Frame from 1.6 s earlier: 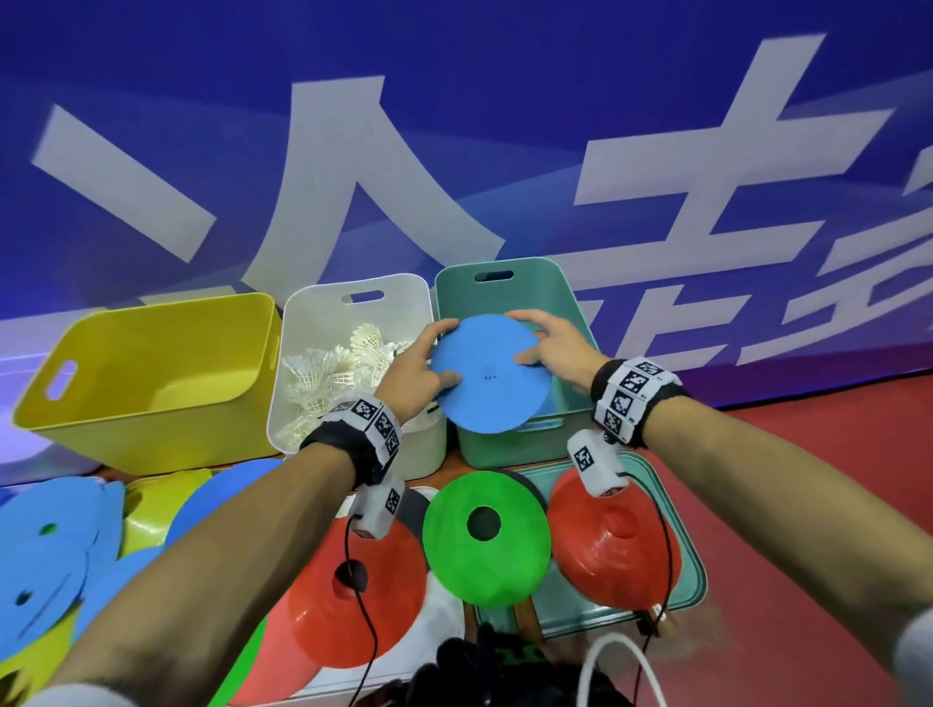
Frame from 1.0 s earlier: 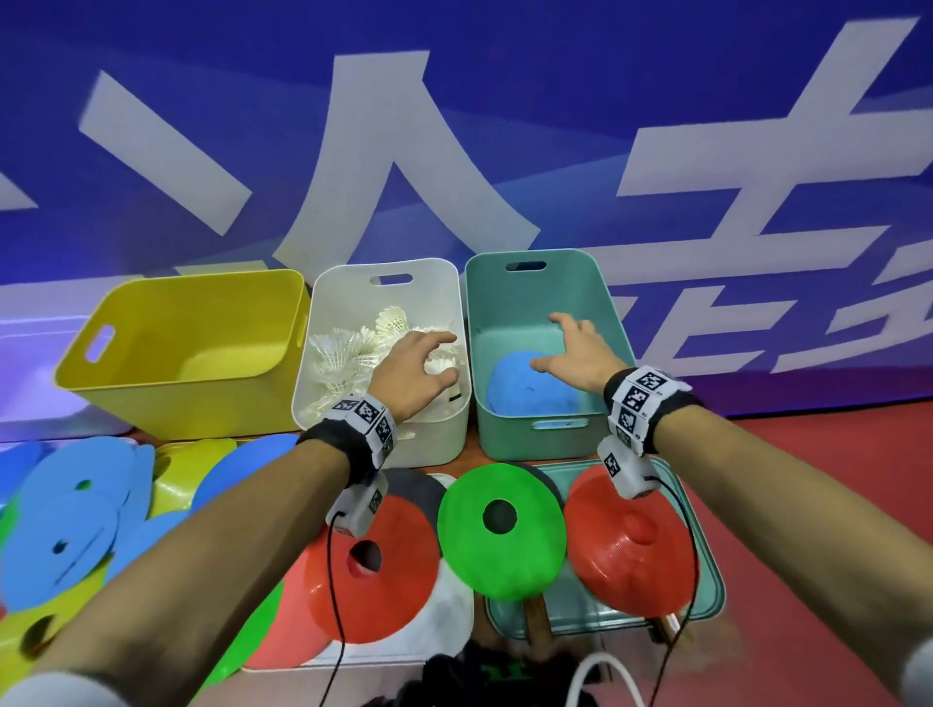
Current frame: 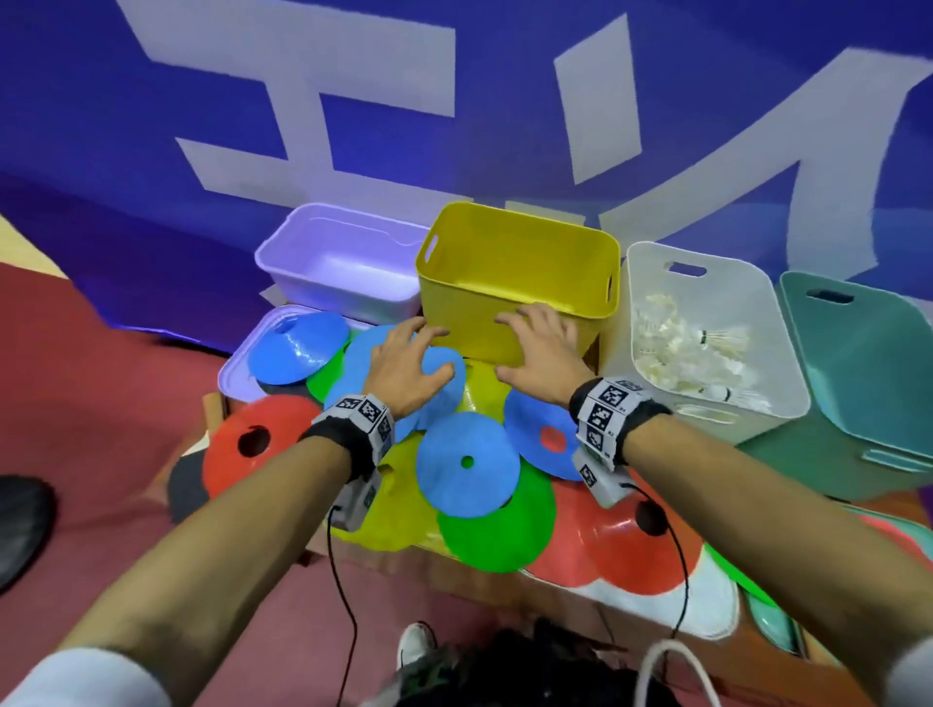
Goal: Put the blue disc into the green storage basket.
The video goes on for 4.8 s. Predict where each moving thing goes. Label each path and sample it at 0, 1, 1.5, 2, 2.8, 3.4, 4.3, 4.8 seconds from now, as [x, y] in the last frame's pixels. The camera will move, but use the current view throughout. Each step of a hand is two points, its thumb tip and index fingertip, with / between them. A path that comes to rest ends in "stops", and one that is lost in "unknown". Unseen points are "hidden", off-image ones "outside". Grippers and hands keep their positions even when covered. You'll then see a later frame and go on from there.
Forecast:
flat light blue disc: [359, 396] [359, 396] [371, 407] [383, 393] [440, 410] [367, 394] stops
flat light blue disc: [446, 382] [446, 382] [446, 382] [446, 382] [446, 382] [446, 382] [433, 367] [427, 374]
left hand: [451, 364]/[446, 334] [388, 436]/[373, 374] [345, 398]/[349, 356] [360, 370]/[372, 338] [423, 401]/[430, 353] [349, 387]/[358, 345] [345, 376]/[353, 334] [351, 384]/[354, 339]
right hand: [497, 370]/[498, 317] [416, 425]/[422, 372] [405, 418]/[415, 367] [407, 366]/[407, 338] [467, 372]/[457, 361] [443, 380]/[456, 343] [456, 348]/[444, 324] [449, 365]/[444, 331]

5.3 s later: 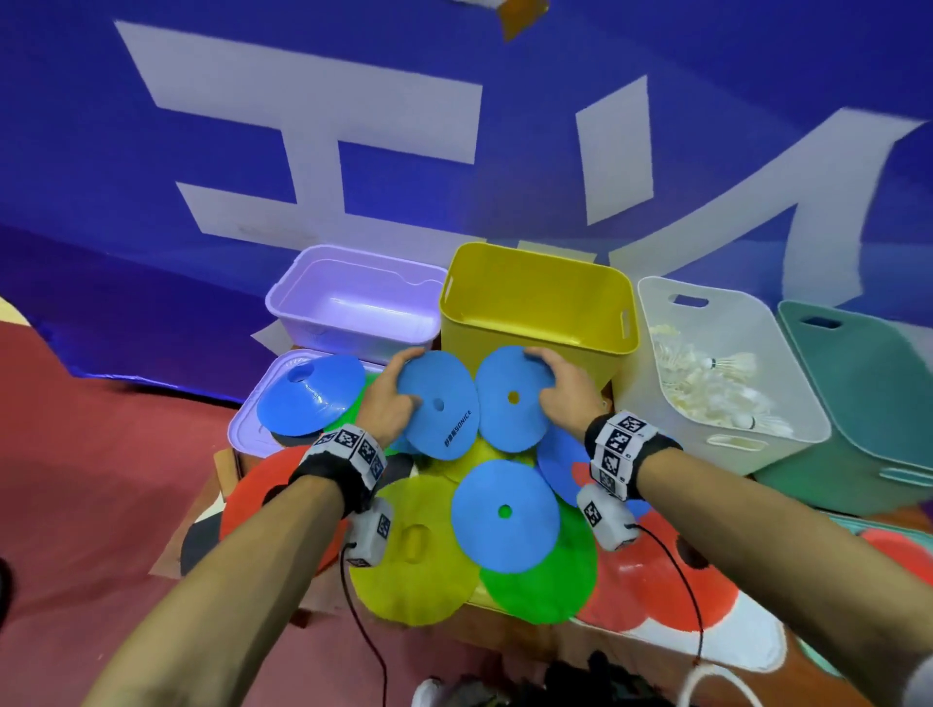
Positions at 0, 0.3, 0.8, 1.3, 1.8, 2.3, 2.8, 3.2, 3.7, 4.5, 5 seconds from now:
flat light blue disc: [437, 404] [518, 392] [641, 402] [756, 387] [804, 402] [808, 402] [836, 416] [866, 400] [835, 424] [835, 424] hidden
flat light blue disc: [513, 398] [609, 393] [766, 406] [931, 409] outside outside outside outside hidden hidden hidden
left hand: [415, 401]/[424, 353] [497, 386]/[517, 338] [627, 393]/[644, 343] [757, 379]/[780, 329] [807, 389]/[837, 346] [814, 389]/[840, 349] [846, 403]/[874, 364] [845, 396]/[840, 357] [803, 395]/[784, 369] [502, 402]/[490, 369] [437, 445]/[427, 399]
right hand: [551, 395]/[522, 351] [641, 399]/[620, 348] [787, 432]/[773, 372] [892, 419]/[906, 373] outside [890, 409]/[898, 368] [900, 418]/[887, 370] outside/[929, 359] [858, 400]/[858, 361] [541, 378]/[548, 336] [485, 449]/[493, 398]

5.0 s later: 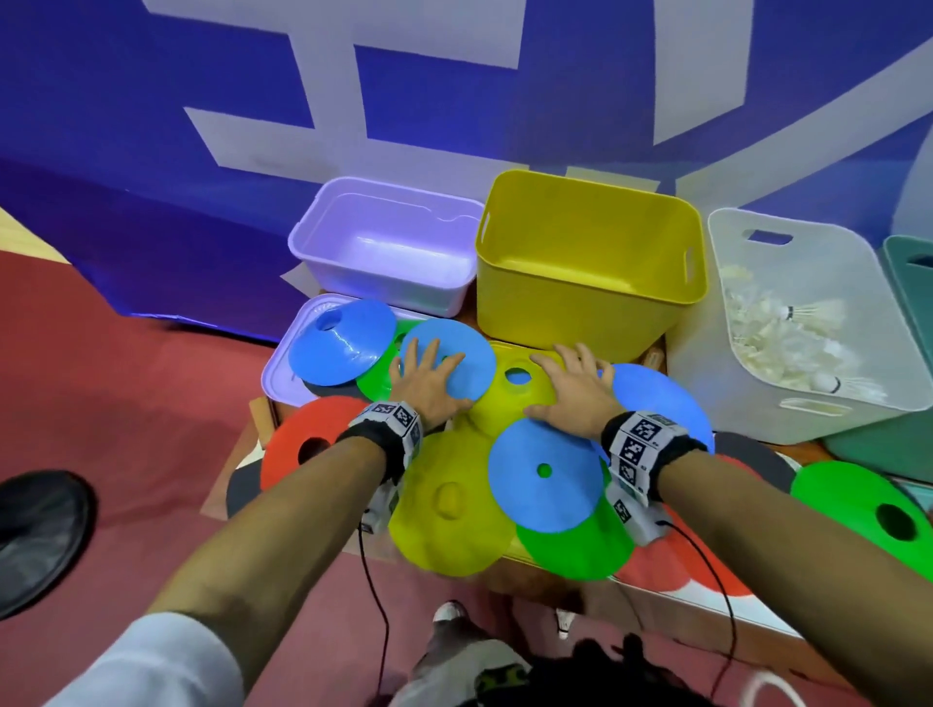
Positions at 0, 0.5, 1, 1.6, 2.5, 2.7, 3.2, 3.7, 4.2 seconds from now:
flat light blue disc: [449, 360] [448, 363] [465, 351] [493, 366] [487, 447] [483, 451] [477, 446] [447, 394] [479, 352]
flat light blue disc: [543, 474] [543, 474] [543, 474] [543, 474] [543, 474] [543, 474] [543, 474] [521, 421] [581, 375]
left hand: [471, 400]/[461, 351] [463, 414]/[450, 355] [471, 396]/[458, 343] [496, 398]/[493, 358] [457, 433]/[491, 393] [451, 436]/[482, 397] [444, 432]/[477, 395] [416, 399]/[430, 344] [442, 357]/[472, 301]
right hand: [523, 407]/[533, 351] [518, 411]/[532, 357] [516, 401]/[528, 343] [517, 366]/[517, 352] [543, 504]/[557, 430] [542, 552]/[547, 457] [546, 528]/[542, 471] [543, 421]/[535, 406] [616, 341]/[606, 322]

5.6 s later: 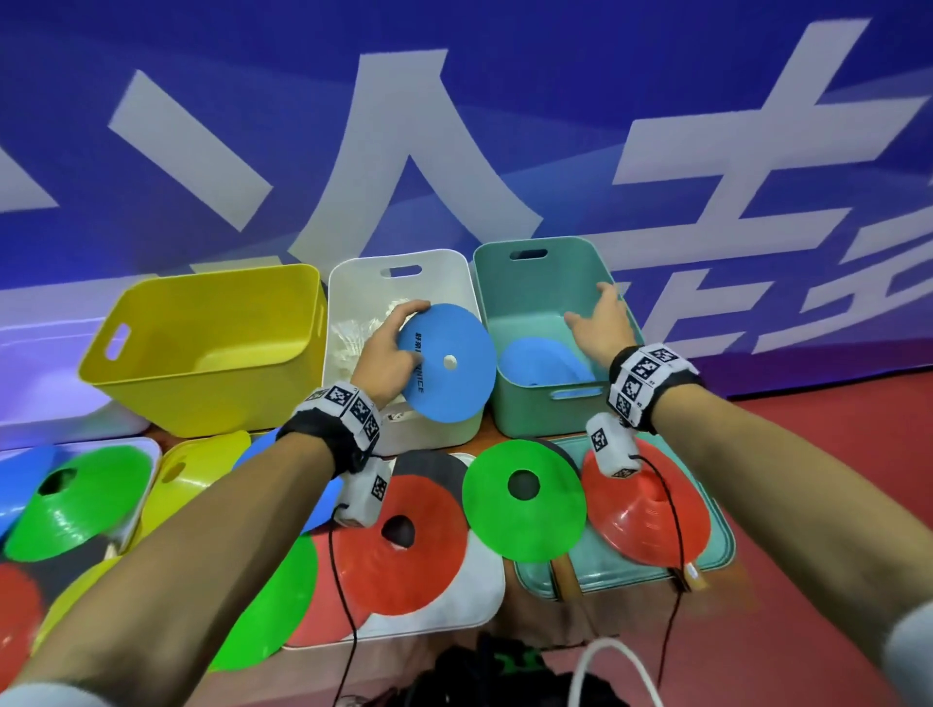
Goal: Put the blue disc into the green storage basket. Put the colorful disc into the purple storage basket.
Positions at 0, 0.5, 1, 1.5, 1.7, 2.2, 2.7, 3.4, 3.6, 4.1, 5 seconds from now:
flat light blue disc: [448, 363] [468, 355] [520, 332] [534, 365] stops
red saucer cone: [398, 542] [398, 542] [398, 542] [398, 542] [398, 542] [398, 542] [398, 542] [398, 542] [398, 542] [398, 542] [402, 511]
green saucer cone: [523, 497] [523, 497] [523, 497] [523, 497] [523, 497] [523, 497] [523, 497] [523, 497] [523, 497] [523, 497] [496, 489]
left hand: [415, 363]/[429, 310] [439, 349]/[462, 296] [484, 342]/[482, 292] [468, 378]/[470, 336] [459, 406]/[462, 368] [406, 502]/[418, 453] [422, 590]/[435, 525] [449, 596]/[437, 514] [453, 592]/[436, 511] [448, 585]/[434, 511] [434, 548]/[392, 474]
right hand: [568, 315]/[598, 287] [497, 333]/[498, 290] [557, 327]/[550, 286] [547, 351]/[568, 304] [527, 378]/[544, 336] [471, 462]/[497, 412] [487, 556]/[494, 483] [505, 559]/[500, 484] [506, 560]/[502, 485] [504, 560]/[502, 486] [484, 550]/[493, 475]

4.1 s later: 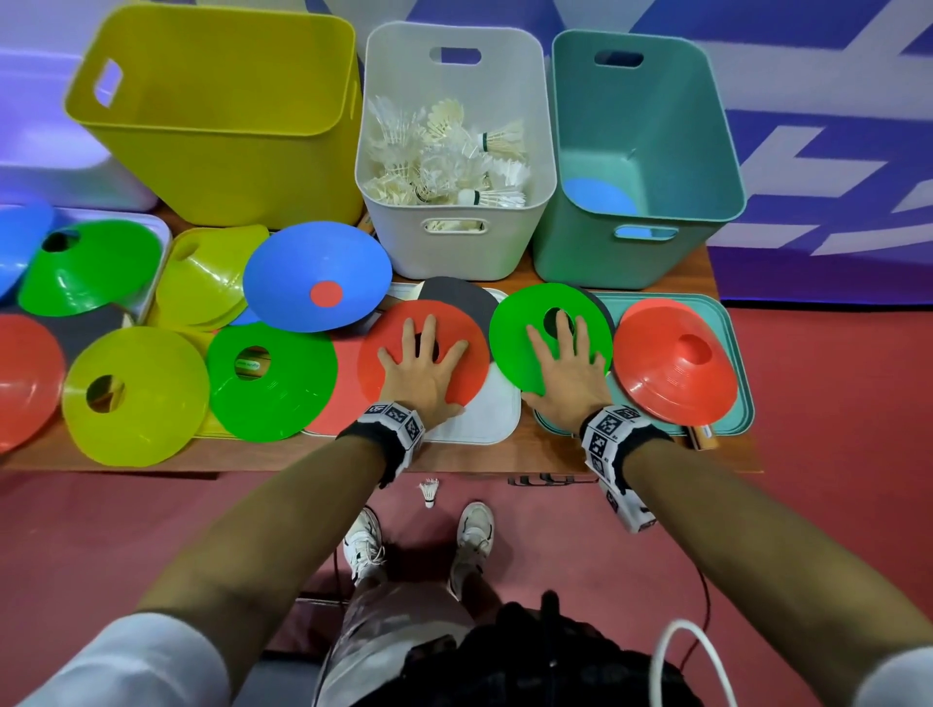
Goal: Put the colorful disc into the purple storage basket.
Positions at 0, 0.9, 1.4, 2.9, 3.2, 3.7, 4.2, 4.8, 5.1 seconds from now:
red saucer cone: [424, 356] [430, 328] [442, 317] outside outside outside outside outside outside
green saucer cone: [551, 335] [529, 325] [515, 316] [192, 166] [100, 125] [93, 95] [69, 72] [65, 72] [61, 59]
left hand: [464, 408]/[460, 339] [458, 369]/[422, 291] [460, 373]/[423, 284] [10, 179]/outside outside outside outside outside outside
right hand: [523, 394]/[534, 326] [507, 380]/[530, 310] [502, 367]/[535, 299] [135, 179]/[144, 79] [4, 108]/outside [1, 39]/[20, 0] outside outside outside

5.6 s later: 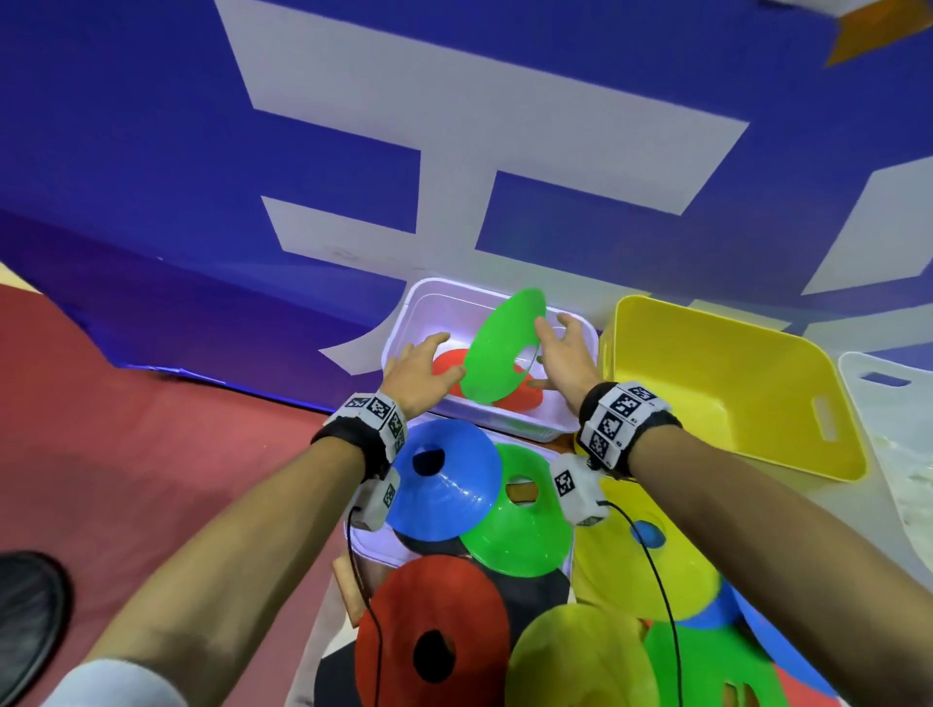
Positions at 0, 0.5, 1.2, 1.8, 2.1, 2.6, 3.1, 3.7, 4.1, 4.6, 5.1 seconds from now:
green saucer cone: [503, 347] [494, 390] [494, 390] [494, 390] [494, 390] [494, 390] [494, 390] [494, 390] [494, 390] [494, 390] hidden
blue saucer cone: [440, 477] [440, 477] [440, 477] [440, 477] [440, 477] [447, 469] [464, 464] [447, 424] [434, 401] [420, 375] [478, 363]
green saucer cone: [519, 507] [519, 507] [519, 507] [519, 507] [519, 507] [519, 507] [511, 488] [542, 456] [534, 395] [489, 351] [524, 388]
left hand: [461, 366]/[447, 334] [471, 384]/[457, 355] [511, 531]/[473, 467] [470, 546]/[473, 466] [453, 540]/[468, 461] [453, 531]/[451, 454] [474, 514]/[457, 435] [469, 448]/[458, 386] [457, 414]/[436, 352] [438, 375]/[418, 328] [451, 339]/[451, 317]
right hand: [539, 321]/[559, 313] [508, 386]/[529, 348] [553, 510]/[552, 443] [514, 579]/[515, 489] [498, 584]/[505, 485] [502, 581]/[505, 485] [516, 555]/[535, 464] [532, 481]/[550, 410] [532, 399]/[553, 356] [514, 330]/[548, 320] [499, 379]/[538, 331]

